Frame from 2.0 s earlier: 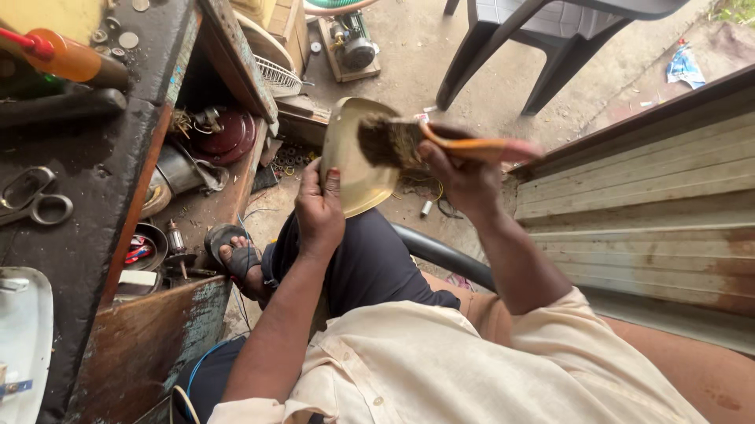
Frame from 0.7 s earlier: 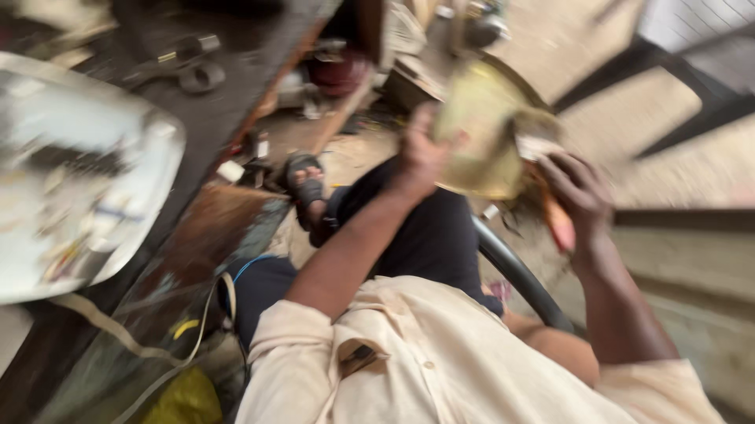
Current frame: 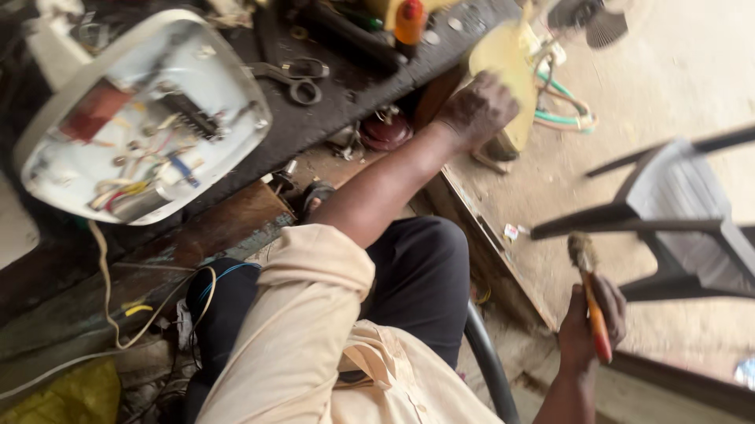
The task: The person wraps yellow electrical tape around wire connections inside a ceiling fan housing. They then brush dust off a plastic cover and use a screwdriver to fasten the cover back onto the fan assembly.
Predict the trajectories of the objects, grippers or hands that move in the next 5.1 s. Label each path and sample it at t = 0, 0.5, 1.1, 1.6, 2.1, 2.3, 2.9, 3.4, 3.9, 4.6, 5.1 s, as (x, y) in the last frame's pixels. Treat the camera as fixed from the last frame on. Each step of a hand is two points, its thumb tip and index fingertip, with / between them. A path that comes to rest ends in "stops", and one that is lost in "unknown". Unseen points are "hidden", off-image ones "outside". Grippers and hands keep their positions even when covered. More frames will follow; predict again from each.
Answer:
yellowish plastic cover: (501, 82) (443, 207) (254, 300) (273, 269) (277, 101) (235, 94) (216, 83) (212, 91) (219, 92) (219, 104) (208, 113)
orange-handled paintbrush: (590, 294) (575, 255) (328, 4) hidden hidden hidden hidden hidden hidden hidden hidden
white fan housing: (144, 120) (144, 120) (144, 120) (144, 120) (144, 120) (144, 120) (144, 120) (144, 120) (85, 79) (83, 117) (93, 97)
left hand: (517, 124)/(516, 115) (390, 217)/(400, 202) (248, 329)/(247, 322) (256, 273)/(246, 250) (186, 191)/(177, 179) (142, 162)/(120, 148) (159, 153)/(133, 156) (159, 154)/(132, 159) (159, 158)/(113, 143) (157, 150)/(125, 121) (165, 147)/(135, 131)
right hand: (579, 287)/(593, 278) (565, 248)/(593, 238) (317, 21)/outside (341, 248)/(305, 224) (339, 120)/(341, 107) (286, 110)/(294, 87) (275, 91)/(285, 57) (275, 95)/(287, 62) (295, 94)/(301, 72) (289, 83)/(297, 64) (297, 80)/(300, 80)

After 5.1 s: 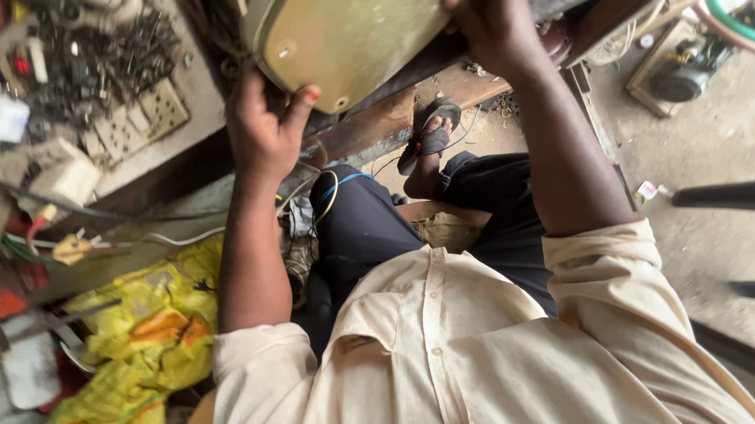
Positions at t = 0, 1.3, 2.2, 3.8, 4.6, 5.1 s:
yellowish plastic cover: (354, 45) (342, 25) (350, 8) (371, 25) (366, 6) outside
white fan housing: (260, 24) outside outside outside outside outside
left hand: (317, 88)/(287, 64) (313, 21)/outside (348, 34)/outside (364, 28)/outside (357, 15)/outside (350, 8)/outside
right hand: (453, 5)/(456, 5) (453, 1)/outside outside unknown

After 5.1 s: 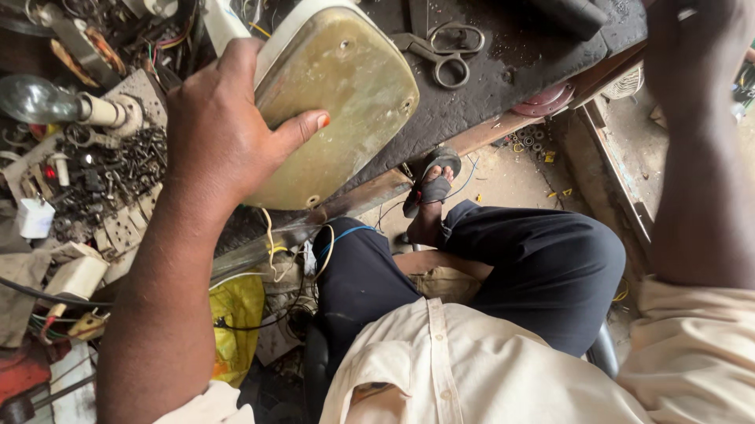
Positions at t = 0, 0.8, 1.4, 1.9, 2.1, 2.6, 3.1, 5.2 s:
yellowish plastic cover: (333, 108) (369, 112) (402, 116) (371, 114) (368, 127) (355, 127) (402, 58) (438, 18)
white fan housing: (277, 35) (338, 31) (404, 35) (360, 27) (348, 41) outside outside outside
left hand: (322, 117)/(263, 59) (368, 107)/(309, 13) (370, 63)/(355, 27) (340, 57)/(342, 41) (369, 113)/(314, 32) (384, 57)/outside (376, 54)/(388, 13) outside
right hand: (655, 9)/(655, 0) (415, 47)/(423, 30) (440, 67)/(443, 55) (416, 65)/(394, 58) (409, 58)/(391, 37) (396, 54)/(406, 38) (452, 87)/(452, 63) outside

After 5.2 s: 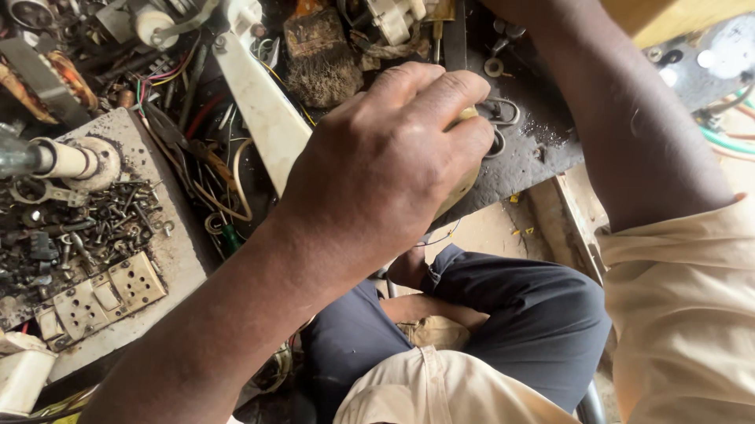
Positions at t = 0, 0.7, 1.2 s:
yellowish plastic cover: (462, 183) (372, 225) (385, 226)
white fan housing: (281, 135) (253, 173) (270, 167)
red-handled screwdriver: hidden (666, 166) (515, 233)
left hand: (476, 131)/(464, 135) (413, 142)/(430, 125) (432, 139)/(441, 118)
right hand: outside outside (546, 291)/(563, 291)

